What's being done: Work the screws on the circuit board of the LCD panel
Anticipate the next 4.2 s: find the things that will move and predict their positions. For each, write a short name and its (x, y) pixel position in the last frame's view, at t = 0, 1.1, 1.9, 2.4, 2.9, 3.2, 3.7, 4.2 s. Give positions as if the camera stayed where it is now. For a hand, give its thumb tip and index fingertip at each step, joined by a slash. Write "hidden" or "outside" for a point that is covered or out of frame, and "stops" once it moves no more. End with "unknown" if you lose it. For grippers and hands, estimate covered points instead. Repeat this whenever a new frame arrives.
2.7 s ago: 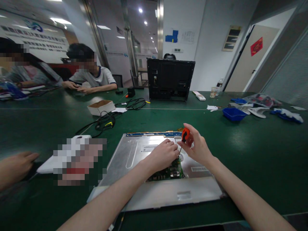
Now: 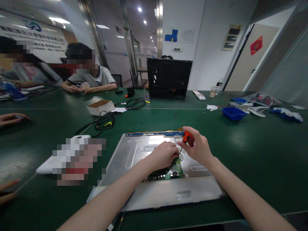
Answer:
right hand: (180, 141)/(181, 129) (180, 141)/(182, 128) (182, 139)/(184, 127) (183, 140)/(181, 131) (185, 139)/(182, 129) (184, 139)/(189, 130) (183, 139)/(186, 129) (186, 138)/(185, 127)

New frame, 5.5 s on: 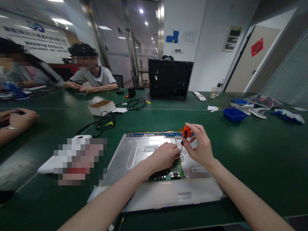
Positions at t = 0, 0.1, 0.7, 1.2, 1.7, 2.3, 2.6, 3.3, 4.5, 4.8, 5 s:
right hand: (185, 138)/(184, 125) (185, 138)/(185, 125) (186, 137)/(185, 125) (185, 137)/(185, 127) (183, 137)/(187, 127) (184, 138)/(187, 127) (184, 139)/(189, 129) (183, 139)/(188, 129) (186, 138)/(183, 125) (183, 138)/(187, 125) (185, 136)/(185, 124)

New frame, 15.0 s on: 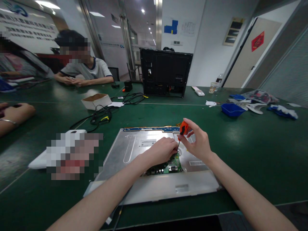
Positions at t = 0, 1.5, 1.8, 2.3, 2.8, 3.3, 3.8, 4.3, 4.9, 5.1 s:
left hand: (175, 150)/(174, 153) (175, 150)/(176, 152) (175, 150)/(175, 152) (176, 150)/(175, 152) (176, 150)/(175, 151) (176, 150)/(176, 151) (176, 150)/(176, 151) (176, 150)/(175, 154) (162, 136)/(163, 138) (155, 137)/(154, 140)
right hand: (180, 135)/(183, 120) (181, 136)/(184, 119) (180, 135)/(185, 120) (180, 135)/(185, 120) (181, 136)/(184, 120) (182, 136)/(185, 119) (181, 136)/(184, 119) (183, 134)/(188, 119) stops

